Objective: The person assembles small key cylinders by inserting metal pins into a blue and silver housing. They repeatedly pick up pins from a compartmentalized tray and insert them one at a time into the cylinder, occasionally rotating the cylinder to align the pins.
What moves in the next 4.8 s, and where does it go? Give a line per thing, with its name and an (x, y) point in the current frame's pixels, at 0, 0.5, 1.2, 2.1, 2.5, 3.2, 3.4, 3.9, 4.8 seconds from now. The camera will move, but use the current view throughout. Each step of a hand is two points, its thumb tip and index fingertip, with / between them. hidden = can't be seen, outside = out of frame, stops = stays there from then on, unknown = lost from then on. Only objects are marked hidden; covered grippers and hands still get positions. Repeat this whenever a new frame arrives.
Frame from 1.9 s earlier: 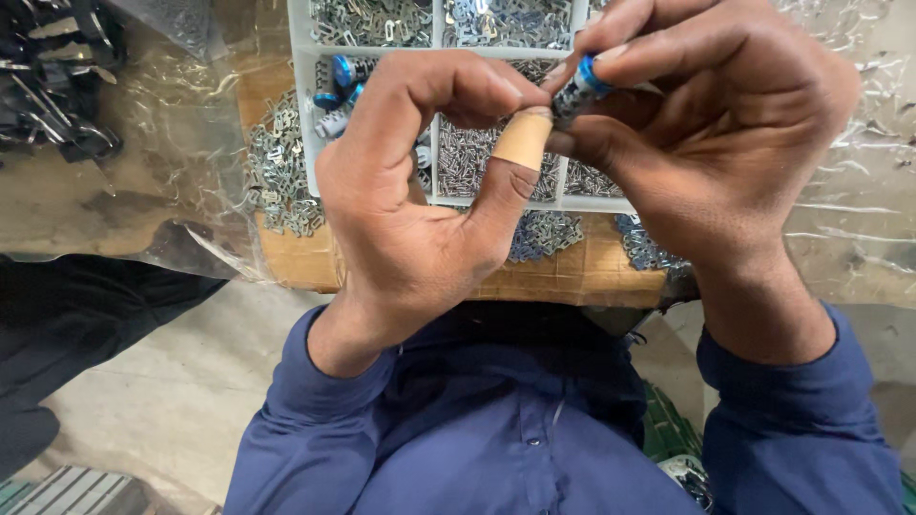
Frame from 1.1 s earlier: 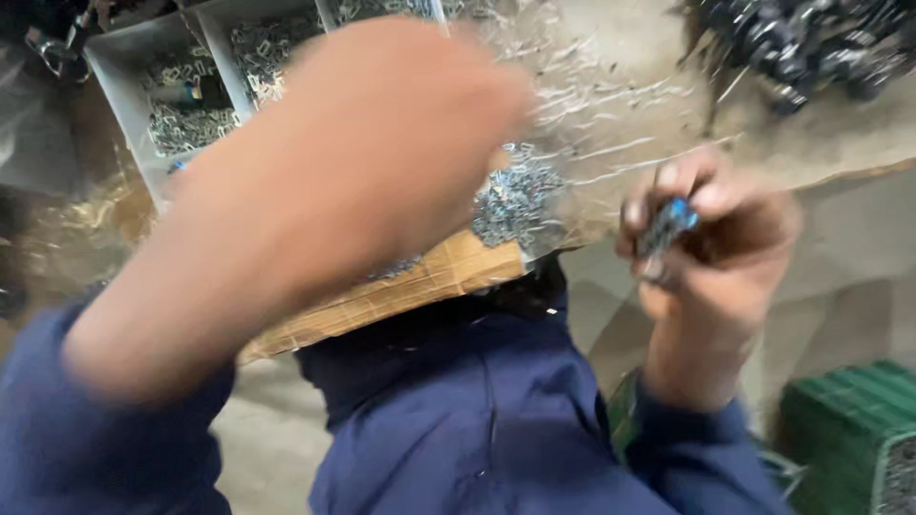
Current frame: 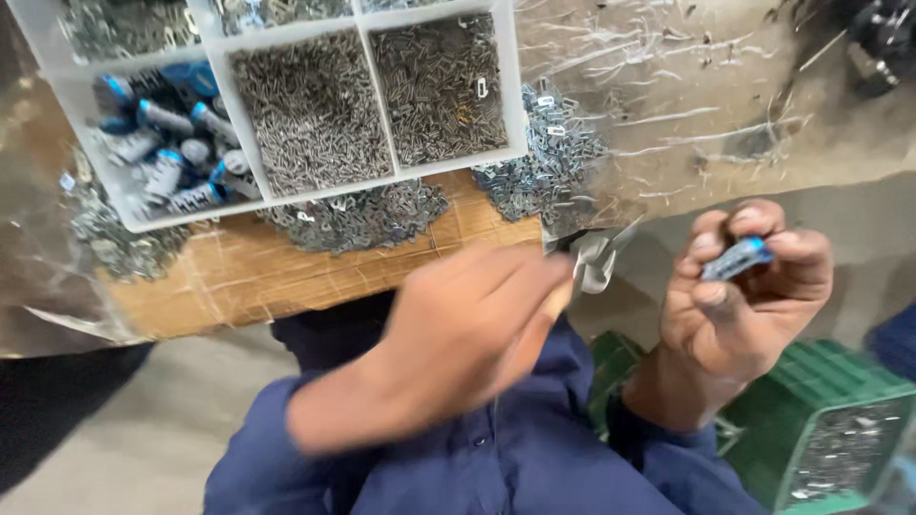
blue-capped silver lock cylinder: (737, 259) (646, 217) (439, 338) (427, 341) (431, 323) (556, 327) (543, 319) (528, 319) (585, 295)
black-headed keys on a ring: (594, 263) (565, 216) stops
left hand: (541, 309)/(557, 272) (412, 299)/(428, 267) (283, 276)/(216, 227) (271, 317)/(251, 279) (373, 338)/(351, 328) (481, 264)/(488, 192) (464, 293)/(481, 234) (409, 301)/(404, 294) (481, 276)/(465, 212)
right hand: (692, 284)/(761, 242) (625, 250)/(672, 197) (444, 362)/(436, 318) (430, 361)/(423, 317) (439, 346)/(434, 305) (550, 354)/(562, 304) (538, 352)/(551, 300) (522, 346)/(536, 294) (572, 326)/(599, 283)

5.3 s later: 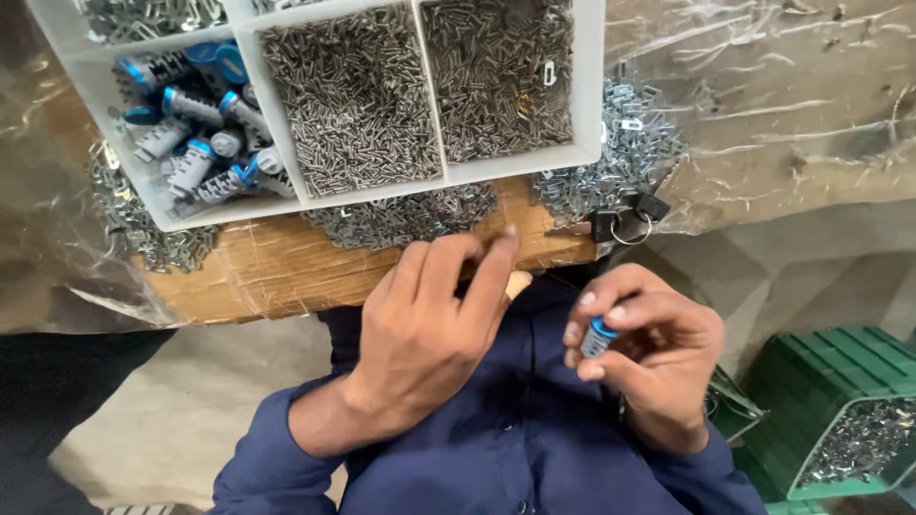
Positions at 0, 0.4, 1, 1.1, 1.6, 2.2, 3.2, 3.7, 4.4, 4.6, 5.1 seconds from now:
blue-capped silver lock cylinder: (598, 338) (550, 320) (481, 353) (461, 373) (479, 344) (483, 325) (488, 334) (474, 350) (538, 336) (522, 340) (517, 320)
left hand: (519, 277)/(512, 229) (448, 306)/(445, 289) (444, 377)/(445, 351) (420, 374)/(410, 345) (306, 282)/(261, 243) (301, 296)/(294, 271) (450, 359)/(461, 341) (447, 354)/(443, 343) (462, 292)/(461, 251) (442, 294)/(463, 267) (487, 352)/(500, 336)
right hand: (577, 361)/(607, 319) (541, 347)/(560, 294) (480, 373)/(472, 324) (474, 393)/(457, 353) (480, 373)/(475, 325) (483, 355)/(484, 299) (494, 360)/(487, 311) (479, 372)/(473, 327) (538, 365)/(538, 311) (521, 366)/(525, 317) (515, 352)/(517, 302)

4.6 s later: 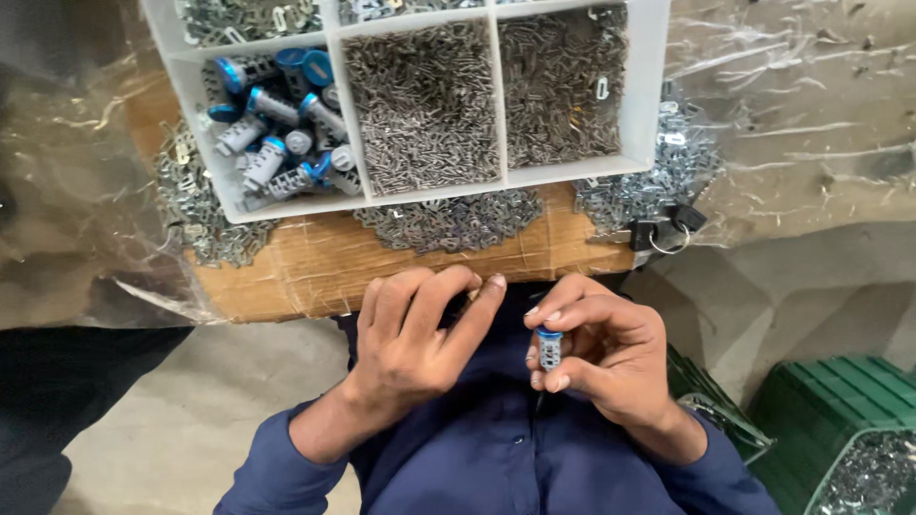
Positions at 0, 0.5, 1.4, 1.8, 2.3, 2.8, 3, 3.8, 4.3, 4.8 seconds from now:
blue-capped silver lock cylinder: (550, 348) (545, 327) (528, 353) (559, 363) (579, 333) (517, 398) (535, 342) (531, 340) (524, 341) (699, 305)
left hand: (472, 300)/(496, 274) (519, 356)/(537, 338) (529, 359)/(532, 346) (543, 358)/(552, 309) (514, 301)/(525, 287) (512, 406)/(518, 380) (485, 319)/(489, 293) (457, 363)/(452, 358) (505, 359)/(510, 346) (597, 297)/(636, 258)
right hand: (549, 373)/(552, 325) (542, 360)/(545, 310) (527, 386)/(529, 330) (560, 400)/(563, 346) (570, 362)/(584, 311) (528, 410)/(522, 366) (528, 369)/(532, 319) (527, 364)/(533, 317) (524, 361)/(525, 322) (713, 331)/(705, 295)

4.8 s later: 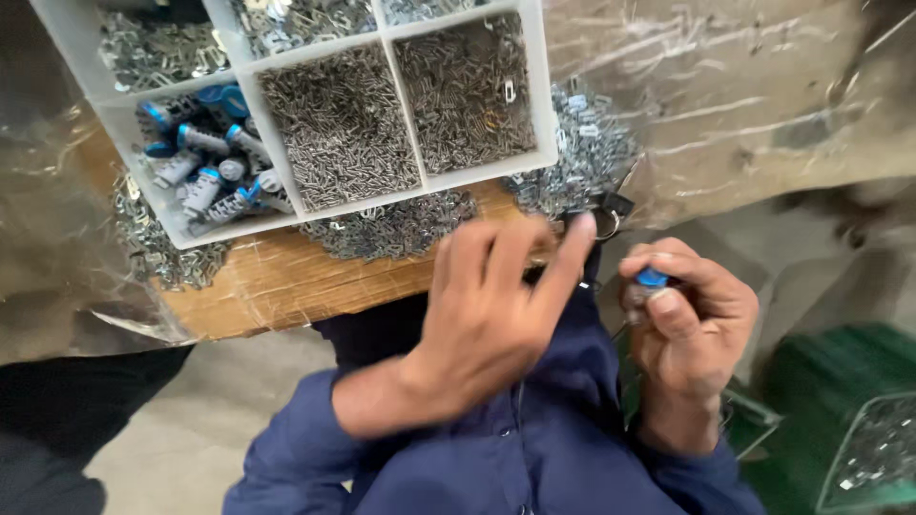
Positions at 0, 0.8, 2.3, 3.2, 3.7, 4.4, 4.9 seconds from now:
blue-capped silver lock cylinder: (648, 285) (426, 314) hidden hidden hidden hidden hidden
black-headed keys on a ring: (604, 216) (342, 365) hidden hidden hidden hidden hidden
blue-capped silver lock cylinder: hidden hidden hidden (433, 97) (422, 122) hidden hidden
left hand: (544, 286)/(570, 246) (365, 362)/(359, 338) (292, 167)/(310, 135) (344, 153)/(344, 118) (348, 156)/(327, 127) unknown
right hand: (663, 308)/(654, 275) (441, 311)/(426, 293) (495, 244)/(498, 216) (443, 94)/(431, 58) (427, 145)/(431, 84) (246, 175)/(204, 131) (232, 121)/(178, 105)

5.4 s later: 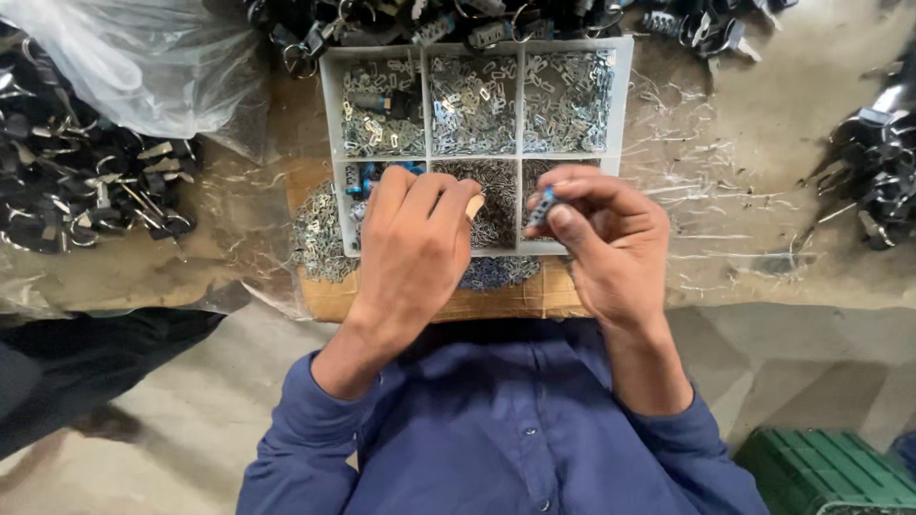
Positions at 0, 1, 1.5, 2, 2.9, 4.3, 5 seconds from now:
blue-capped silver lock cylinder: (542, 207) (521, 216) (516, 222) (514, 231) (520, 225) (522, 212) (516, 217)
left hand: (459, 216)/(471, 193) (505, 226)/(499, 210) (502, 229)/(495, 216) (496, 237)/(493, 221) (491, 235)/(486, 218) (476, 220)/(483, 189) (488, 234)/(484, 213)
right hand: (559, 209)/(560, 185) (513, 234)/(528, 201) (511, 241)/(525, 210) (510, 251)/(521, 217) (517, 246)/(530, 207) (513, 233)/(525, 195) (509, 235)/(524, 204)

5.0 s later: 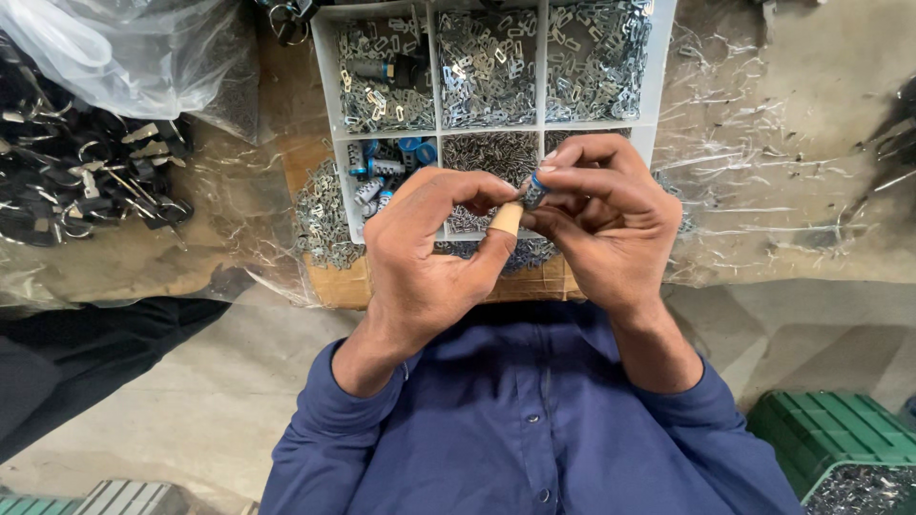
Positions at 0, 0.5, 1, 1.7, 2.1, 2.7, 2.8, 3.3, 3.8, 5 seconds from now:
blue-capped silver lock cylinder: (534, 192) (544, 176) (540, 182) (536, 188) (548, 175) (541, 176) (539, 178) (536, 182) (535, 179) (537, 201)
left hand: (505, 213)/(501, 190) (490, 199)/(501, 164) (499, 197)/(501, 175) (512, 204)/(501, 185) (494, 192)/(500, 166) (490, 206)/(496, 183) (495, 205)/(495, 184) (505, 201)/(501, 177) (494, 206)/(501, 179) (509, 208)/(492, 188)
right hand: (526, 212)/(543, 177) (533, 202)/(548, 158) (534, 203)/(553, 166) (530, 205)/(549, 177) (540, 193)/(558, 156) (535, 199)/(554, 158) (533, 200)/(553, 160) (531, 202)/(545, 177) (532, 200)/(551, 162) (517, 209)/(549, 195)

